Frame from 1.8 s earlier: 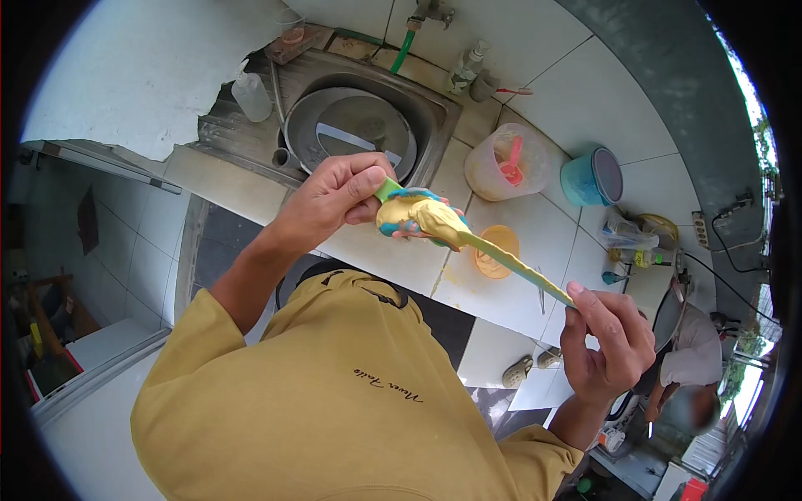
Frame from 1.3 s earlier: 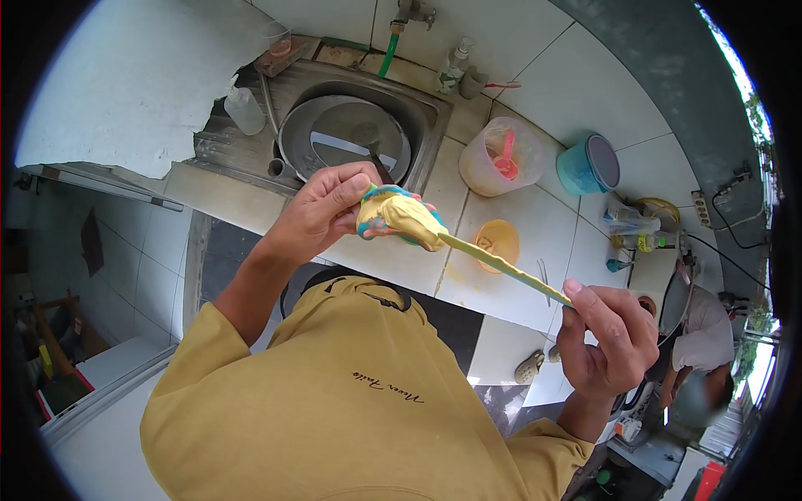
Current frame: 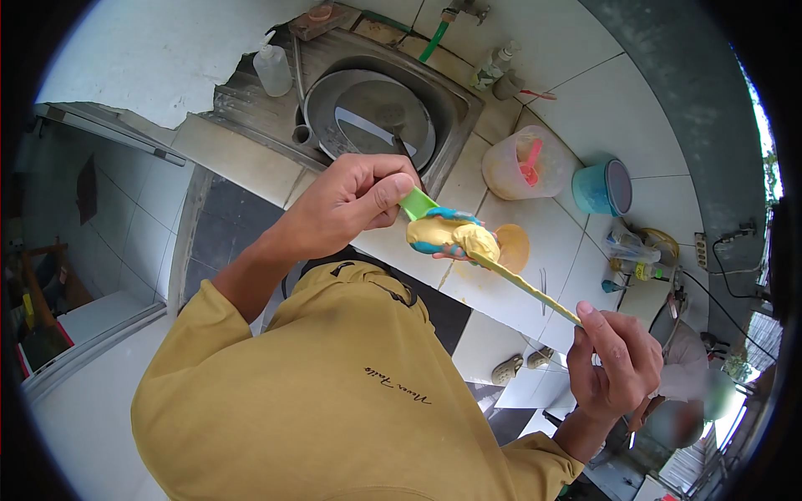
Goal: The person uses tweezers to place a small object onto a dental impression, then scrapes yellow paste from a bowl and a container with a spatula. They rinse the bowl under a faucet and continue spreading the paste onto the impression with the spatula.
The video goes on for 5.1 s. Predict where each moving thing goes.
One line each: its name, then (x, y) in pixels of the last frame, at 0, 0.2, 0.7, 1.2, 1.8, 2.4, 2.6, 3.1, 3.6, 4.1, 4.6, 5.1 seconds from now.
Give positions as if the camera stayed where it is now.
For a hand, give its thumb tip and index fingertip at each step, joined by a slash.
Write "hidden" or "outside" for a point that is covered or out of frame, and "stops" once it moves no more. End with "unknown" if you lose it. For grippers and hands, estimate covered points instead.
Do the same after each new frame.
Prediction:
green dental impression tray with yellow paste: (440, 230) (437, 233) (431, 235) (424, 235) (414, 235) (406, 236) (404, 235) (400, 229) (395, 218) (405, 212) (428, 258) (424, 265)
blue plastic spatula: (541, 297) (534, 289) (524, 281) (494, 270) (455, 261) (431, 254) (425, 249) (433, 243) (489, 254) (579, 266) (564, 298) (523, 288)
left hand: (414, 175)/(406, 206) (411, 175)/(402, 208) (402, 175)/(392, 208) (393, 174)/(379, 205) (374, 180)/(356, 203) (364, 180)/(350, 203) (362, 181)/(347, 201) (361, 173)/(346, 200) (359, 165)/(353, 196) (374, 167)/(376, 199) (411, 259)/(413, 265) (411, 273)/(412, 277)
right hand: (582, 321)/(585, 298) (580, 318)/(583, 293) (580, 318)/(578, 290) (568, 312)/(559, 280) (557, 315)/(538, 273) (549, 310)/(522, 264) (546, 308)/(518, 261) (548, 304)/(523, 257) (561, 309)/(553, 262) (598, 310)/(610, 277) (555, 315)/(544, 309) (511, 293)/(519, 288)

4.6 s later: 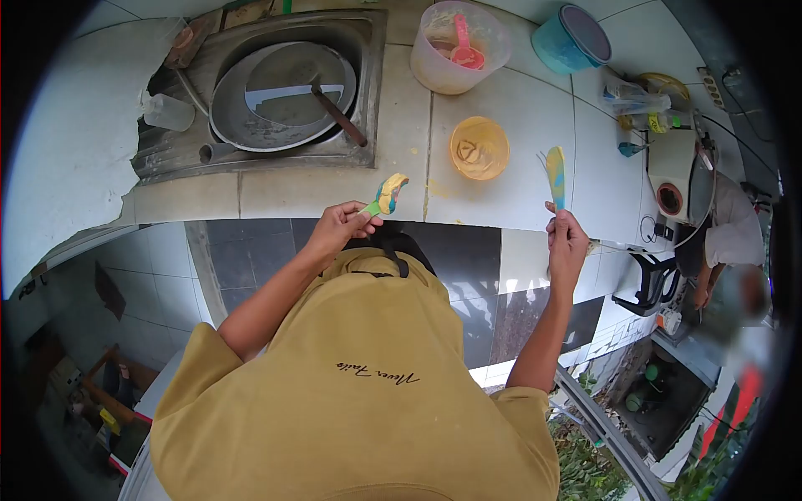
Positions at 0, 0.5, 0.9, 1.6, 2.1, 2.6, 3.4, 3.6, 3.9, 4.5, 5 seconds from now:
blue plastic spatula: (558, 185) (513, 185) (509, 174) (515, 207) stops
translucent pink powder container: (459, 48) (459, 48) (459, 48) (446, 43) (434, 69) (446, 47) (431, 19) (448, 3) (470, 14) (528, 51) (565, 70)
pink measuring scoop: (465, 48) (465, 48) (465, 48) (451, 37) (416, 78) (456, 45) (408, 63) (453, 39) (462, 49) (486, 91) (534, 88)
left hand: (368, 207)/(375, 212) (385, 217)/(390, 220) (388, 218)/(392, 223) (339, 183)/(344, 169) (398, 109)/(360, 72) (393, 91)/(364, 20) (354, 69)/outside (354, 54)/outside (376, 49)/outside (447, 69)/outside (470, 89)/(513, 3)
right hand: (562, 207)/(547, 203) (511, 194)/(518, 185) (514, 181)/(526, 171) (488, 62)/(484, 42) (455, 94)/(472, 51) (441, 59)/(442, 44) (401, 57)/(394, 41) (448, 30)/(442, 3) (448, 44)/(440, 25) (494, 91)/(486, 67) (543, 93)/(543, 64)

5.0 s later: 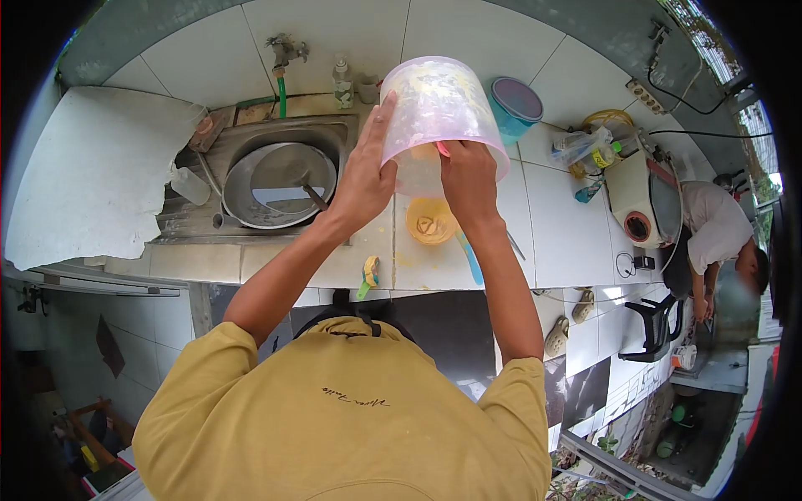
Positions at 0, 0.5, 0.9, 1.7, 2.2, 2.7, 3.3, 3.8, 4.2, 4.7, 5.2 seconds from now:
blue plastic spatula: (471, 259) (471, 259) (471, 259) hidden hidden hidden (465, 249) (478, 240) (458, 227) (431, 289) (353, 181)
orange mixing bowl: (432, 219) (432, 219) (432, 219) (432, 219) (432, 219) (432, 219) (432, 219) (432, 219) (431, 219) (407, 263) (330, 183)
translucent pink powder container: (441, 123) (441, 151) (442, 172) (442, 167) (446, 166) (437, 156) (413, 152) stops
pink measuring scoop: (444, 149) (442, 179) (440, 220) (449, 213) (441, 217) (437, 215) hidden hidden hidden hidden hidden
left hand: (383, 156)/(392, 90) (396, 179)/(407, 128) (410, 198)/(414, 154) (405, 190)/(416, 148) (403, 190)/(419, 149) (400, 181)/(407, 137) (398, 154)/(409, 152) (341, 156)/(330, 156) (259, 81)/(264, 75) (279, 39)/(278, 36) (282, 38)/(275, 37)
right hand: (445, 149)/(438, 127) (443, 173)/(435, 158) (455, 236)/(443, 220) (453, 216)/(447, 195) (450, 236)/(442, 218) (448, 239)/(438, 221) (473, 252)/(480, 243) (467, 243)/(466, 249) (444, 234)/(441, 237) (420, 288)/(420, 287) (349, 203)/(350, 208)

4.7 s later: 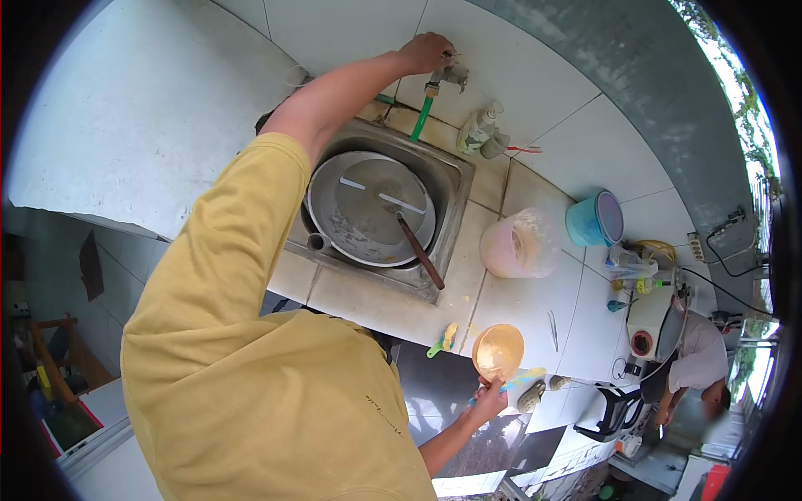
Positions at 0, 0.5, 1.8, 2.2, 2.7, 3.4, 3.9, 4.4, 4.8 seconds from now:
blue plastic spatula: (514, 382) (513, 302) (487, 274) (475, 250) (471, 248) (464, 238) stops
orange mixing bowl: (497, 352) (470, 259) (438, 234) (426, 218) (424, 216) stops
right hand: (498, 373)/(495, 369) (482, 295)/(479, 298) (460, 271)/(457, 275) (449, 253)/(445, 257) (446, 249)/(442, 254) (439, 243)/(435, 249) stops

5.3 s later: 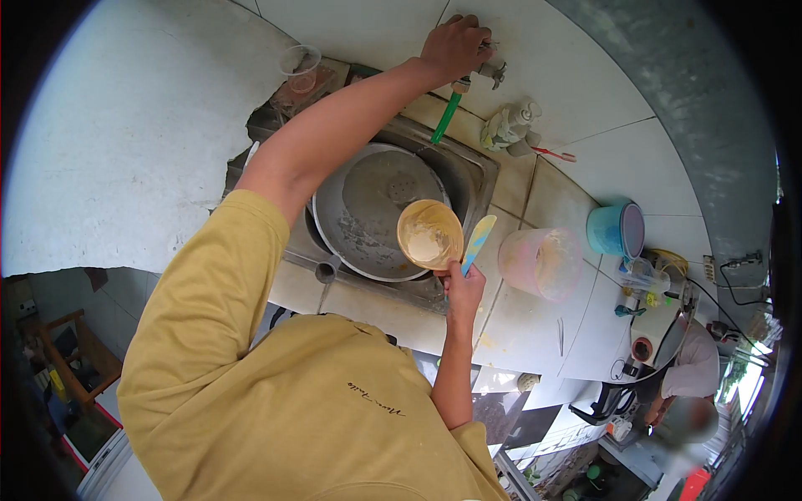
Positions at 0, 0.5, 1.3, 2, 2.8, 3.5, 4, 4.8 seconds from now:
blue plastic spatula: (475, 247) (459, 180) (472, 186) (398, 197) (389, 200) (432, 194) (451, 218) (459, 209)
orange mixing bowl: (430, 234) (421, 169) (422, 154) (393, 169) (385, 171) (415, 187) (427, 243) (431, 210)
left hand: (490, 49)/(483, 41) (388, 120)/(385, 115) (406, 134)/(429, 134) (369, 151)/(398, 146) (353, 147)/(390, 137) (381, 157)/(414, 156) (428, 192)/(448, 216) (405, 173)/(439, 171)
right hand: (452, 255)/(446, 259) (438, 187)/(434, 191) (469, 201)/(466, 191) (415, 204)/(407, 191) (418, 225)/(404, 200) (453, 219)/(445, 199) (480, 225)/(473, 210) (481, 252)/(469, 221)

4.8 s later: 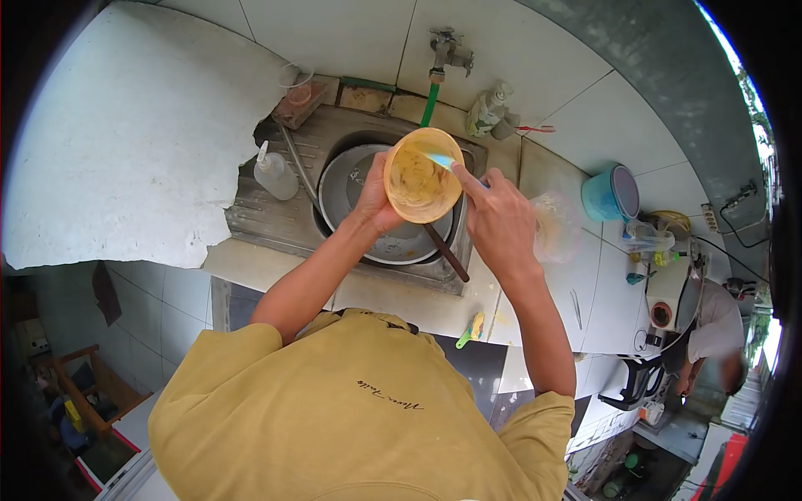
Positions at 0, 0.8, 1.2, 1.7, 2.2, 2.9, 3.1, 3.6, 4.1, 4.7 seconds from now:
blue plastic spatula: (446, 163) (435, 216) (429, 211) (442, 206) (458, 183) (471, 182) (428, 218) (417, 207) (410, 199) (430, 187)
orange mixing bowl: (424, 175) (429, 185) (427, 190) (423, 186) (441, 185) (429, 178) (426, 183) (419, 189) (408, 176) (415, 189)
left hand: (396, 145)/(426, 141) (401, 157)/(426, 153) (400, 169)/(430, 163) (390, 160)/(420, 153) (417, 155)/(447, 157) (402, 154)/(431, 148) (393, 154)/(418, 142) (389, 169)/(416, 159) (379, 160)/(404, 147) (382, 172)/(408, 162)
right hand: (472, 198)/(456, 172) (457, 225)/(453, 205) (459, 240)/(446, 219) (466, 224)/(455, 205) (483, 224)/(471, 195) (477, 210)/(473, 192) (441, 228)/(438, 219) (444, 217)/(436, 201) (428, 210)/(424, 200) (451, 207)/(443, 195)

